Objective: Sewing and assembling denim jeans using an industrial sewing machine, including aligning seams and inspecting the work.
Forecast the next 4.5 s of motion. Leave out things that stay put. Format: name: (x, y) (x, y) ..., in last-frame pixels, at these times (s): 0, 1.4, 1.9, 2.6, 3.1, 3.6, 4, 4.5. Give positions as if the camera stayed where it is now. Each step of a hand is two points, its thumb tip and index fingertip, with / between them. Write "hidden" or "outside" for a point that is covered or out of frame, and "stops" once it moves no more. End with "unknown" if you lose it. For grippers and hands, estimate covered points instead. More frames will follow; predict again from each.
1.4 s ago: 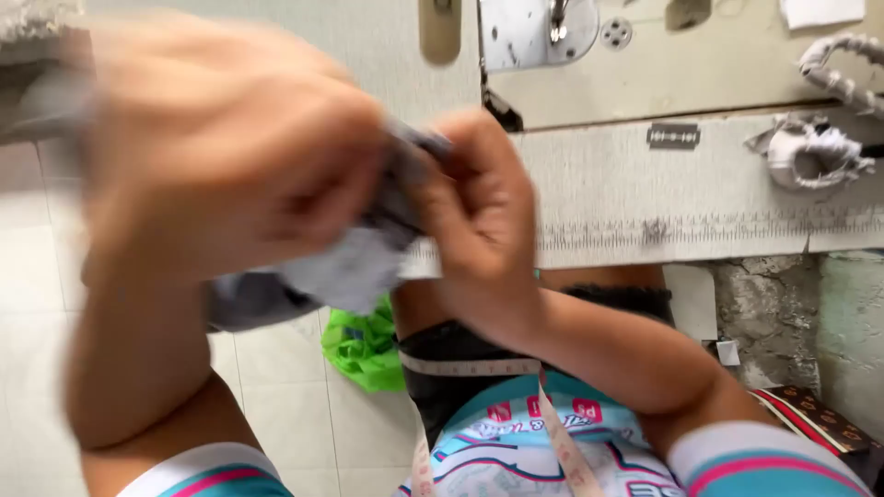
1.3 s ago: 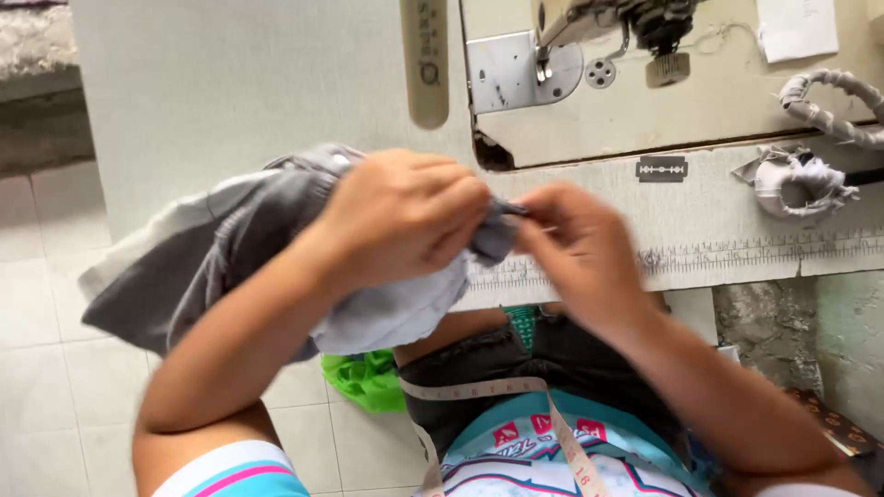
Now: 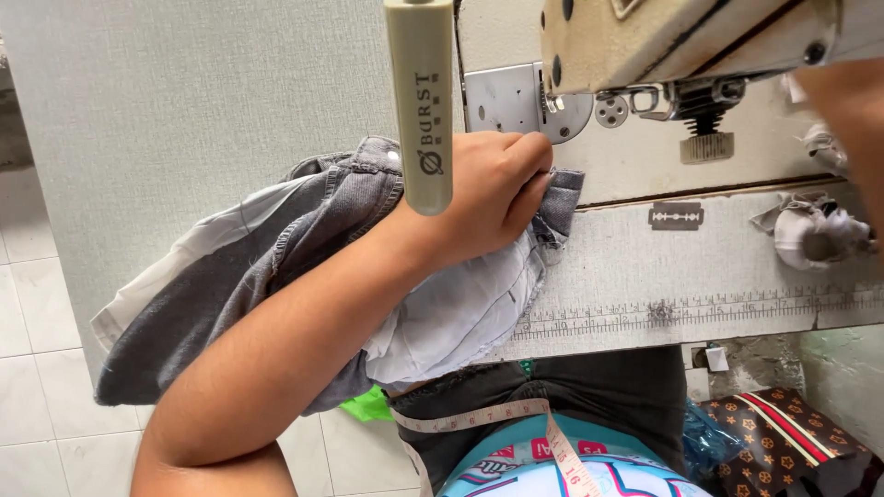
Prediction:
gray denim jeans: (304, 248) (338, 257) (334, 245) (343, 251) (335, 241) (339, 243) (338, 234) (334, 229)
left hand: (541, 172)/(533, 175) (547, 140)/(537, 146) (535, 116)/(525, 115) (528, 122)/(523, 119) (532, 125)/(526, 127) (527, 119)/(520, 123) (525, 109)/(515, 108) (530, 108)/(521, 107)
right hand: (691, 117)/(699, 128) (574, 192)/(580, 180) (584, 162)/(576, 146) (582, 161)/(582, 150) (652, 108)/(649, 116) (575, 174)/(575, 144) (574, 157)/(569, 128) (578, 158)/(577, 126)

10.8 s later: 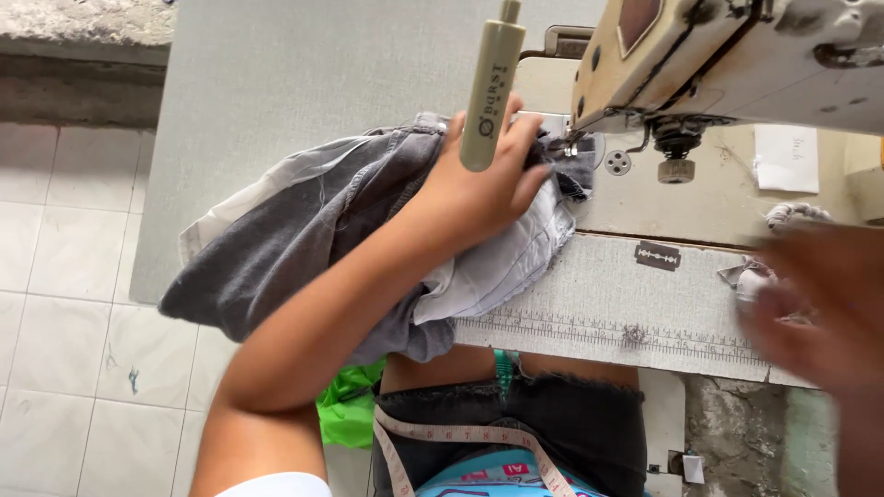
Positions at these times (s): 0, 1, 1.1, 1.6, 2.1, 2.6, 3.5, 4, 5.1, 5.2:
gray denim jeans: (366, 221) (368, 245) (361, 239) (293, 167) (397, 134) (361, 149) (382, 127) (393, 132) (375, 137) (375, 134)
left hand: (547, 173)/(524, 155) (361, 346)/(299, 328) (318, 360)/(270, 337) unknown
right hand: (773, 267)/(770, 245) (611, 224)/(589, 173) (610, 224)/(587, 179) (618, 219)/(586, 195) (624, 214)/(589, 182) (615, 196)/(587, 176) (594, 190)/(594, 183) (607, 177)/(603, 170) (606, 192)/(596, 203) (602, 202)/(593, 199)

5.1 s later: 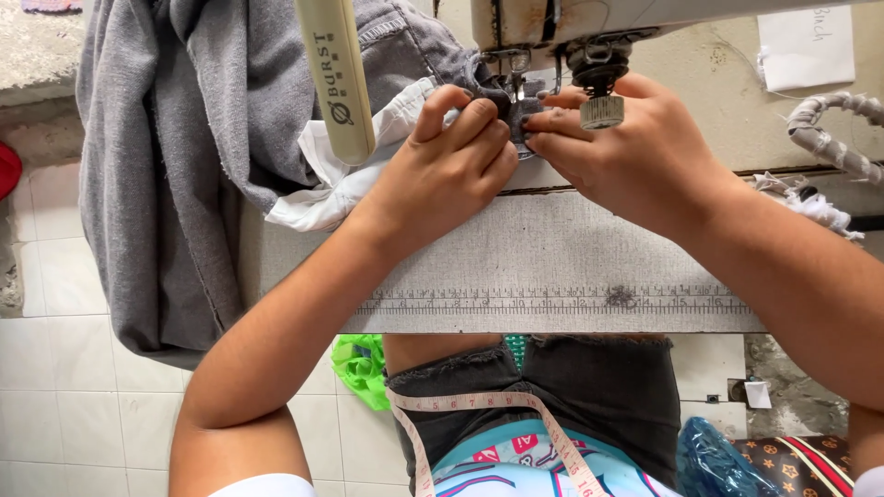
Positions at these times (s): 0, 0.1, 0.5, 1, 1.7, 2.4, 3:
gray denim jeans: (256, 131) (255, 128) (248, 123) (247, 116) (248, 129) (251, 151) (239, 169)
left hand: (501, 131)/(495, 155) (498, 126)/(492, 156) (506, 128)/(496, 150) (506, 184)/(489, 156) (506, 156)/(484, 157) (496, 145)/(481, 150) (490, 134)/(479, 141)
right hand: (548, 132)/(539, 148) (546, 145)/(535, 144) (539, 175)/(524, 157) (576, 195)/(527, 148) (569, 184)/(529, 142) (557, 186)/(533, 140) (558, 171)/(530, 126)

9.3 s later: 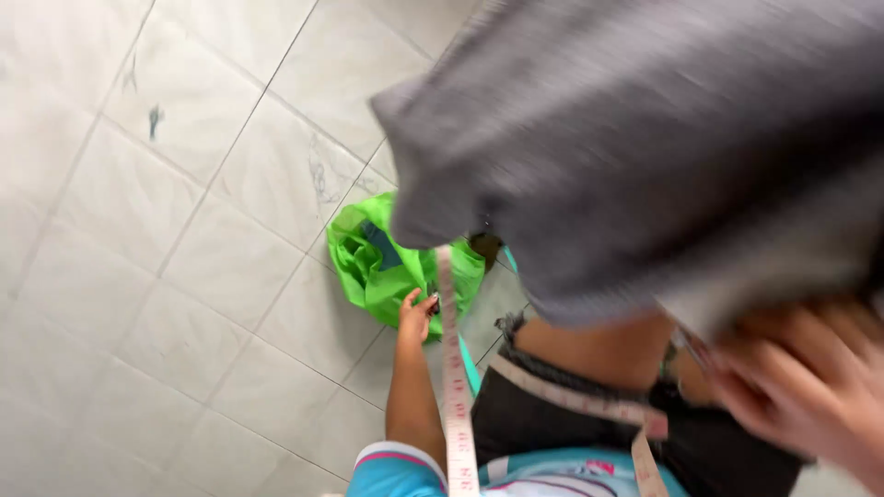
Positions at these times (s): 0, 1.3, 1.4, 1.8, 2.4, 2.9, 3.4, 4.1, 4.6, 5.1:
gray denim jeans: (635, 152) outside outside outside outside outside outside outside outside outside
black thread snips: (434, 304) hidden hidden hidden hidden outside hidden hidden outside outside
left hand: (435, 290)/(420, 282) outside outside outside outside outside outside outside outside outside
right hand: (717, 344)/(731, 350) outside outside outside outside outside outside outside unknown

